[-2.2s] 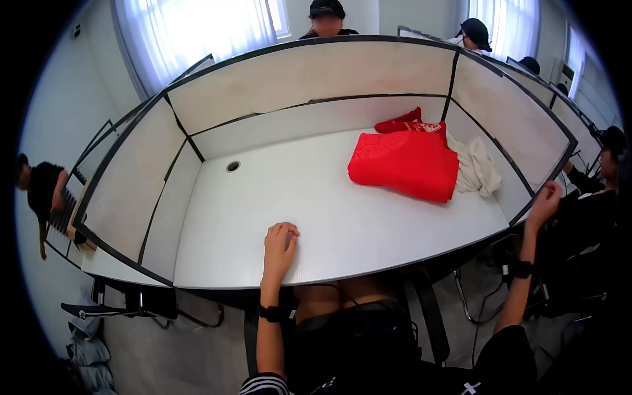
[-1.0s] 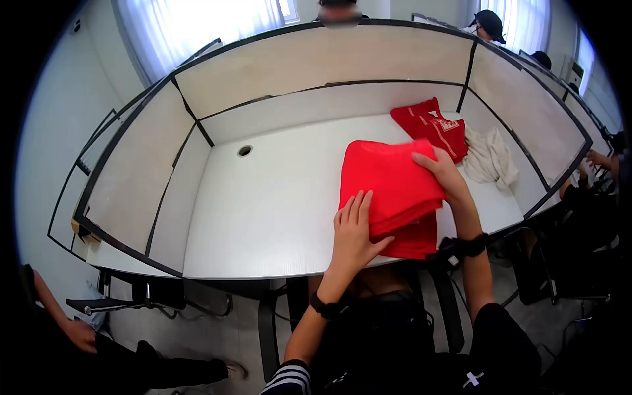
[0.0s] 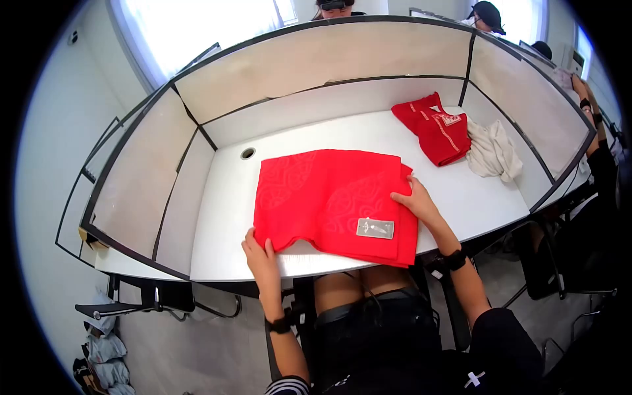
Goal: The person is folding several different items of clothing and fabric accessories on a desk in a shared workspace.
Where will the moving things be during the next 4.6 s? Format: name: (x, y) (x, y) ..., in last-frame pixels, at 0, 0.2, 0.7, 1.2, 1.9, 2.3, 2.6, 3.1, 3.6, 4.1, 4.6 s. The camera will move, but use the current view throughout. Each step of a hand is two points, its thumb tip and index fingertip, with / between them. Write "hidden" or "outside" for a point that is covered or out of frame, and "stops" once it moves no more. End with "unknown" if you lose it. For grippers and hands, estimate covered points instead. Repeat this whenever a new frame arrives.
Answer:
red scarf with woven pattern: (336, 204) (346, 218) (343, 226) (327, 229) (319, 230) (316, 241) (311, 238) (307, 233) (307, 231) (308, 234) (313, 230)
left hand: (267, 237)/(253, 225) (253, 256)/(238, 243) (355, 251)/(346, 231) (353, 267)/(343, 248) (350, 267)/(340, 248) (350, 268)/(341, 248) (353, 261)/(344, 241) (361, 262)/(352, 238) (358, 260)/(350, 238) (311, 264)/(295, 243) (292, 235)/(284, 226)
right hand: (392, 191)/(408, 170) (415, 197)/(416, 186) (359, 180)/(323, 156) (373, 238)/(361, 202) (308, 153)/(304, 137) (310, 230)/(292, 219) (296, 200)/(302, 195) (298, 167)/(280, 154) (319, 181)/(288, 183) (293, 152)/(297, 153) (329, 162)/(336, 166)

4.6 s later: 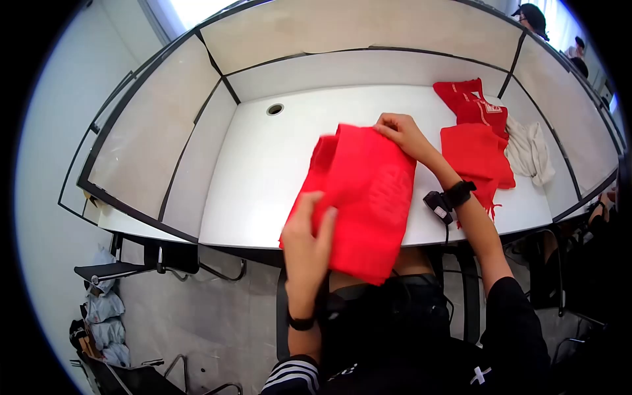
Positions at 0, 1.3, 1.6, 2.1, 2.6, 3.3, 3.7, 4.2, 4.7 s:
red scarf with woven pattern: (357, 202) (543, 260) (594, 298) (615, 186) (574, 218) (605, 206) (614, 151) hidden hidden
left hand: (332, 205)/(322, 194) (297, 218)/(294, 213) stops
right hand: (372, 128)/(378, 134) (584, 269)/(581, 250) unknown

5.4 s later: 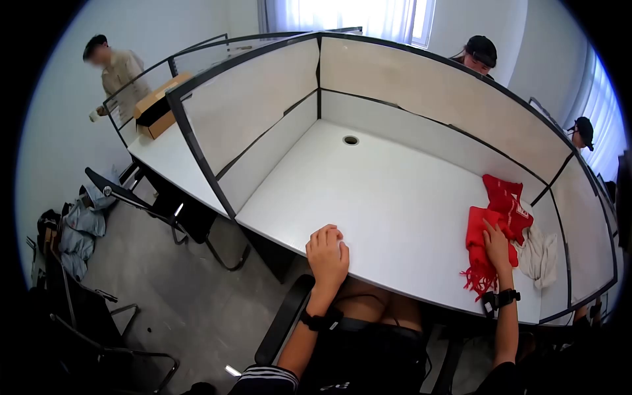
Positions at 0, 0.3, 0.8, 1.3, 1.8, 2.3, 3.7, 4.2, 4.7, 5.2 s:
small red fringed scarf: (484, 242) (452, 253) (419, 256) (426, 269) (431, 243) (427, 255) (553, 327) hidden hidden hidden
left hand: (341, 241)/(340, 235) (342, 242)/(341, 234) (409, 292)/(419, 260) (406, 282)/(423, 269) (404, 217)/(398, 206) (422, 249)/(414, 228) (417, 263)/(417, 264) stops
right hand: (484, 230)/(485, 217) (450, 253)/(441, 236) (419, 275)/(420, 243) (427, 308)/(426, 273) (462, 238)/(451, 232) (462, 244)/(446, 237) (563, 309)/(570, 307) (563, 300)/(570, 297) (563, 306)/(569, 298) (509, 293)/(523, 269)

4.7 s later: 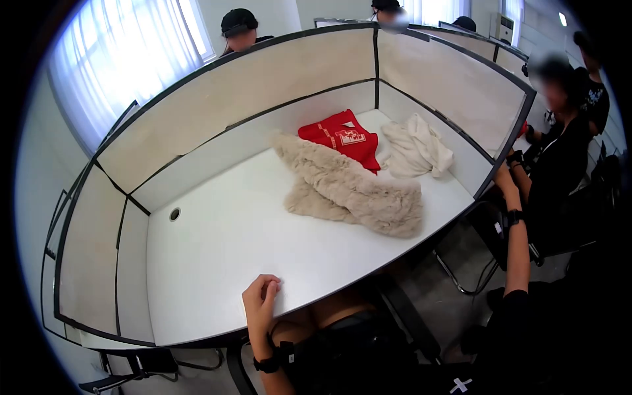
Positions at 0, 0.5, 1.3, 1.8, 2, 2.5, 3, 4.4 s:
beige faux fur scarf: (351, 190) (351, 190) (328, 248) (313, 247) (315, 246) (303, 266) (303, 270) (330, 263)
left hand: (275, 279)/(277, 279) (275, 282)/(278, 280) (270, 283)/(269, 274) (260, 278)/(249, 265) (256, 277)/(249, 269) (247, 276)/(250, 268) (246, 266)/(244, 260) (292, 265)/(284, 240)
right hand: (490, 160)/(491, 147) (400, 221)/(396, 187) (396, 250)/(400, 231) (335, 232)/(321, 205) (342, 215)/(328, 195) (315, 270)/(293, 256) (336, 320)/(333, 319) (373, 245)/(366, 239)

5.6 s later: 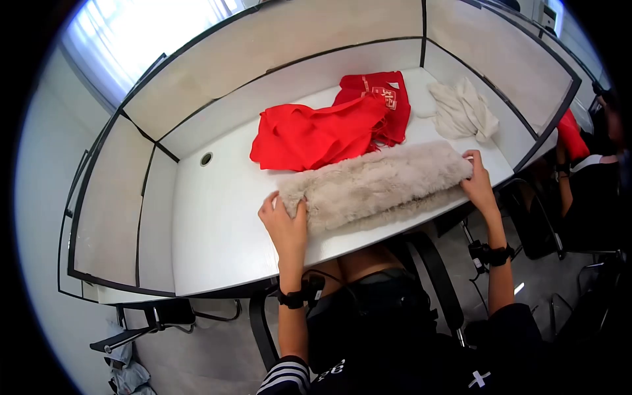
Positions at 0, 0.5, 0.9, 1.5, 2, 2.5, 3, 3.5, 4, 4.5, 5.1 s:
beige faux fur scarf: (373, 188) (374, 188) (371, 184) (391, 173) (350, 194) (346, 199) (339, 225) (434, 169) (613, 173) hidden hidden
left hand: (299, 197)/(282, 191) (289, 205)/(278, 190) (314, 218)/(310, 191) (329, 225)/(321, 196) (318, 232)/(312, 204) (320, 228)/(304, 198) (309, 253)/(287, 208) (292, 230)/(290, 212) (303, 231)/(309, 225) stops
right hand: (458, 173)/(464, 154) (452, 162)/(456, 145) (446, 147)/(443, 131) (462, 126)/(458, 113) (338, 239)/(312, 213) (387, 185)/(383, 168) (380, 226)/(364, 191) (476, 178)/(463, 171) (603, 176)/(606, 173) (540, 132)/(534, 127) (540, 128)/(532, 122)

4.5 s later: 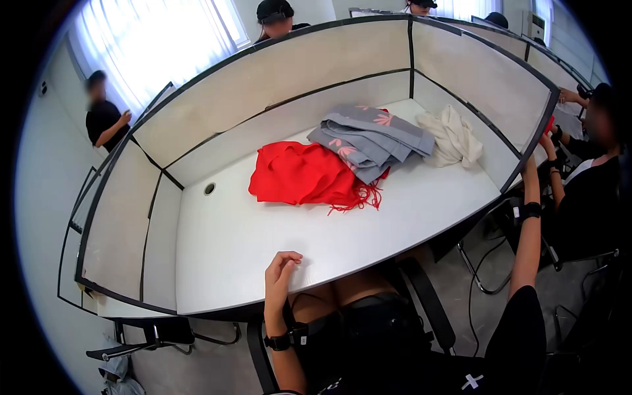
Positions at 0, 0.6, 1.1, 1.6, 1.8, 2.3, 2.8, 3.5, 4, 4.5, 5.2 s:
large red fringed scarf: (304, 175) (304, 175) (304, 175) (304, 175) (304, 175) (304, 175) (233, 204) (239, 203) stops
gray scarf with pink flowers: (370, 138) (370, 138) (370, 138) (370, 138) (370, 138) (361, 139) (311, 222) (344, 228) (346, 229) (330, 239) (350, 247)
dark red scarf with gold print: (383, 175) (383, 175) (383, 175) (383, 175) (383, 175) (383, 175) (361, 194) (334, 173) stops
left hand: (292, 259)/(299, 256) (295, 259)/(301, 257) (296, 259)/(301, 257) (297, 260)/(302, 258) (299, 263)/(302, 259) (301, 264)/(304, 261) (285, 259)/(268, 246) (250, 249)/(240, 243) (250, 254)/(248, 250) (236, 245)/(243, 244) (286, 244)/(284, 230)
right hand: (528, 149)/(522, 145) (528, 145)/(520, 141) (533, 149)/(529, 146) (415, 167)/(413, 147) (419, 173)/(412, 157) (361, 146)/(367, 124) (338, 230)/(333, 226) (423, 252)/(414, 219) (447, 247)/(444, 248) (405, 273)/(402, 270) (402, 265)/(393, 264)

